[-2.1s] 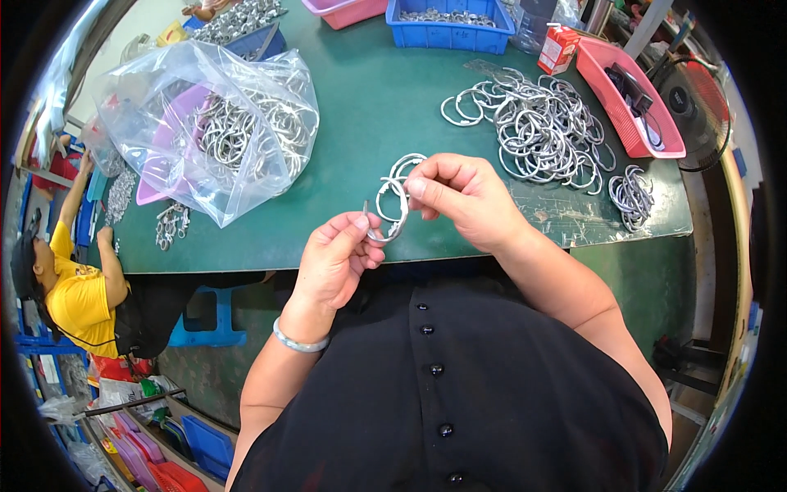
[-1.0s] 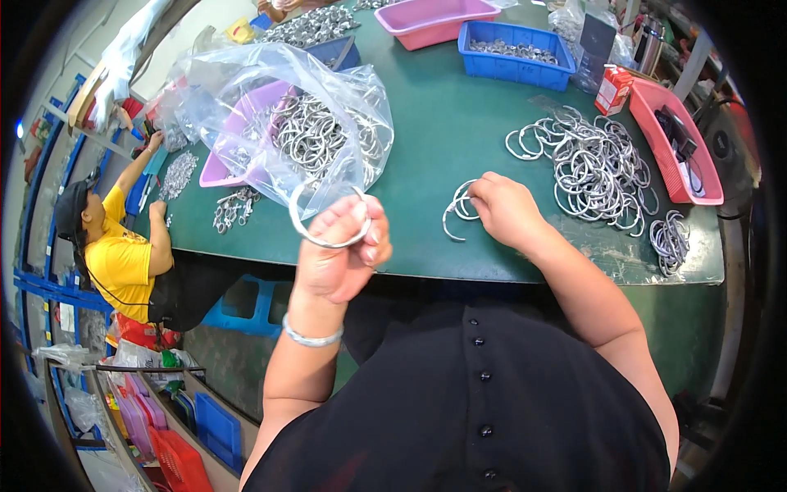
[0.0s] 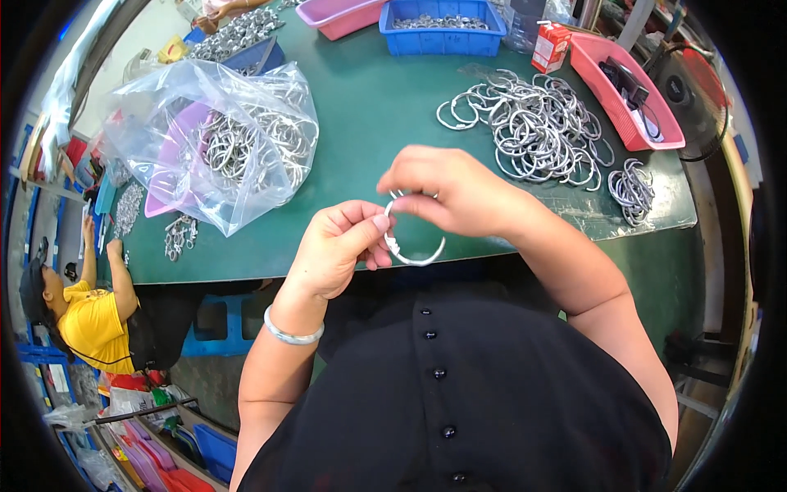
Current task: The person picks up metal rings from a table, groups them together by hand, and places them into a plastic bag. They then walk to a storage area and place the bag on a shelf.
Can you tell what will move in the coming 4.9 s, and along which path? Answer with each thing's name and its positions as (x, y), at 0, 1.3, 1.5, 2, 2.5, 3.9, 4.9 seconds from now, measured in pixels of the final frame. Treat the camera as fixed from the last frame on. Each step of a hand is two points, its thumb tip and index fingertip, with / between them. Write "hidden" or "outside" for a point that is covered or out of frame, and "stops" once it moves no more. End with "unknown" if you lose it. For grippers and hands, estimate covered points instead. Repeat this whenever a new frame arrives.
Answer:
silver open metal ring: (414, 234) (375, 200) (374, 201) (376, 201) (370, 221) (405, 227) (403, 220)
left hand: (380, 214)/(390, 221) (352, 217)/(361, 216) (351, 213)/(361, 214) (350, 213)/(361, 215) (361, 224)/(373, 216) (372, 243)/(372, 231) (392, 244)/(383, 237)
right hand: (403, 203)/(393, 187) (404, 218)/(401, 216) (406, 210)/(408, 225) (412, 207)/(405, 219) (401, 238)/(399, 227) (418, 217)/(413, 205) (410, 227)/(398, 223)

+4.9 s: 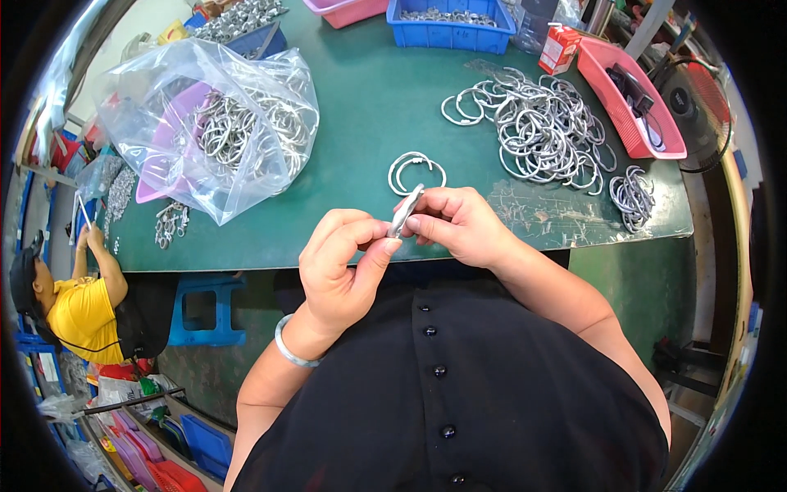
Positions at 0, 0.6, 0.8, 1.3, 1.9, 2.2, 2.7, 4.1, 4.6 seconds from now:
silver open metal ring: (405, 213) (402, 218) (483, 188) (638, 199) hidden hidden hidden hidden hidden
silver open metal ring: (412, 173) (412, 173) (412, 173) (402, 175) (400, 174) (400, 188) (386, 202) (419, 210) (432, 209)
left hand: (392, 237)/(384, 229) (396, 248)/(392, 241) (387, 214)/(386, 204) (394, 156)/(394, 147) (379, 163)/(378, 164) (370, 186)/(372, 188) (370, 211)/(382, 203) (387, 232)/(387, 220) (408, 230)/(408, 216)
right hand: (411, 220)/(398, 216) (416, 214)/(409, 223) (510, 179)/(503, 181) (648, 191)/(646, 199) (601, 173)/(601, 177) (431, 207)/(425, 207) (396, 208)/(397, 216) (447, 201)/(440, 187) (448, 197)/(433, 187)

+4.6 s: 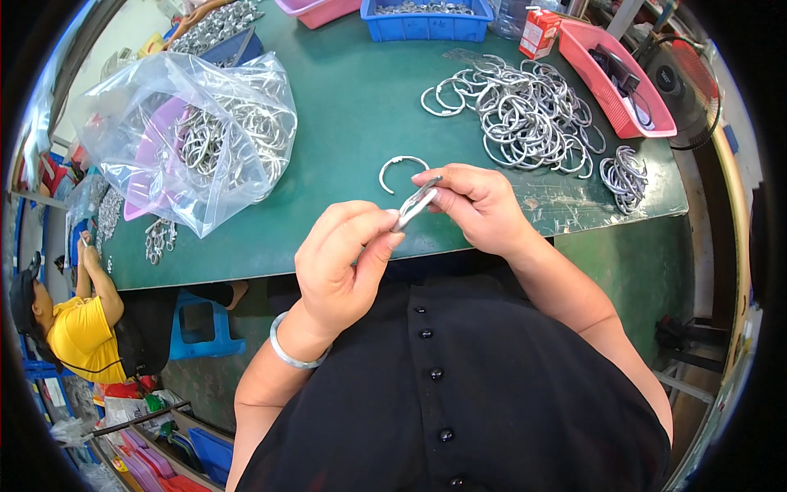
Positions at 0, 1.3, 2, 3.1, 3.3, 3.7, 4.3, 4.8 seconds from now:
silver open metal ring: (416, 205) (387, 192) (483, 99) hidden hidden hidden hidden hidden
silver open metal ring: (403, 176) (403, 176) (403, 176) (399, 165) (394, 184) (392, 191) stops
left hand: (391, 228)/(390, 215) (355, 199)/(363, 192) (369, 181)/(367, 170) (373, 181)/(379, 179) (352, 184)/(373, 180) (361, 197)/(375, 201) (359, 205)/(370, 204) (356, 207)/(372, 204)
right hand: (432, 191)/(416, 182) (425, 193)/(413, 203) (506, 106)/(498, 113) (426, 179)/(418, 191) (427, 184)/(422, 202) (428, 185)/(423, 203) (422, 200)/(410, 195) (419, 213)/(411, 199)

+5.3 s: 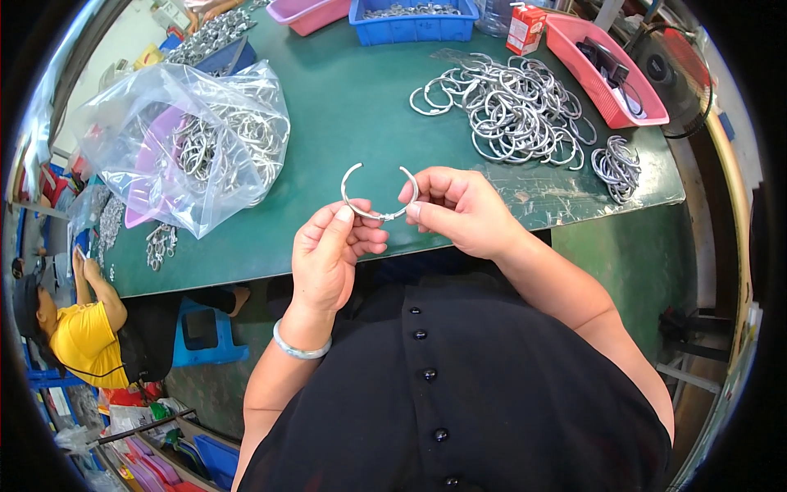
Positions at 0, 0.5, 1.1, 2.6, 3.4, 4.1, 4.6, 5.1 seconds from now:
silver open metal ring: (380, 192) (359, 214) (395, 213) hidden hidden hidden hidden hidden
clear plastic bag of metal rings: (198, 144) (198, 144) (198, 144) (178, 148) (237, 149) (246, 175) (247, 159) (290, 161)
left hand: (343, 208)/(365, 203) (346, 209)/(369, 207) (355, 227)/(360, 213) (139, 175)/(135, 178) (55, 86)/(61, 92) (239, 153)/(180, 130) (134, 279)/(95, 234) (282, 484)/(277, 477)
right hand: (411, 211)/(403, 202) (382, 241)/(382, 226) (413, 213)/(409, 204) (258, 142)/(237, 122) (287, 53)/outside (281, 155)/(258, 109) (235, 98)/(229, 99) (254, 110)/(267, 110)

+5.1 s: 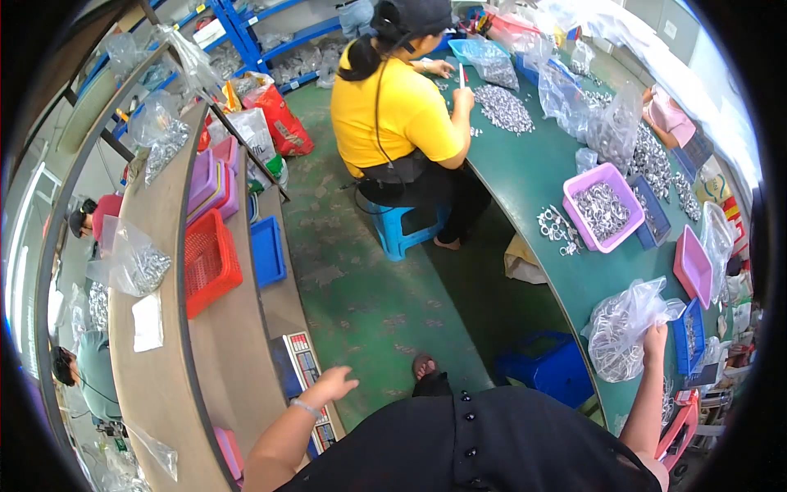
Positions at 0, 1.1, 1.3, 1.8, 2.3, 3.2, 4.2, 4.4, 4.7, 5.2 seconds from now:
clear plastic bag of metal rings: (625, 330) (258, 150) (249, 140) (253, 102) (259, 64) (268, 17) outside outside outside outside
left hand: (358, 383)/(349, 368) (261, 172)/(235, 134) (248, 136)/(244, 122) (253, 80)/(253, 73) (252, 40)/(252, 40) outside outside outside outside outside
right hand: (651, 313)/(647, 311) (242, 89)/(244, 105) (215, 99)/(219, 109) (232, 73)/(230, 71) (241, 38)/(243, 36) (354, 88)/(357, 90) (314, 69)/(315, 73) (308, 65)/(308, 69) (305, 66)/(304, 70) (297, 66)/(296, 68)

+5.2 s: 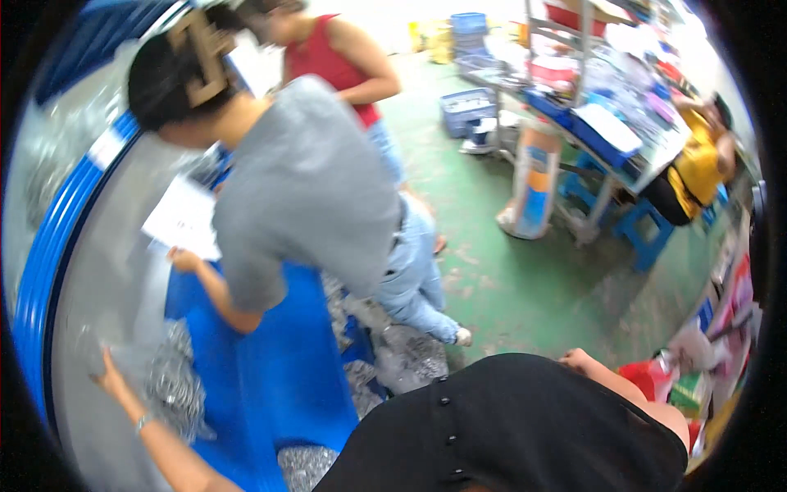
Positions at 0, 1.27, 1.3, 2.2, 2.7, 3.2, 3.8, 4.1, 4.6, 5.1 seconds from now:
left hand: (102, 344)/(85, 365) (633, 254)/(632, 244) (640, 249)/(639, 241) (712, 214)/(712, 210) (732, 210)/(731, 207) (736, 198)/(737, 200) (721, 180)/(718, 178) (711, 174)/(705, 173) (705, 153)/(700, 152) (698, 152)/(695, 154)
right hand: (559, 361)/(561, 364) (621, 391)/(617, 394) (625, 388)/(621, 391) (703, 294)/(702, 302) (728, 241)/(726, 245) (735, 245)/(734, 249) (730, 261)/(729, 266) (737, 216)/(736, 218) (728, 222)/(729, 226) (720, 178)/(720, 181)

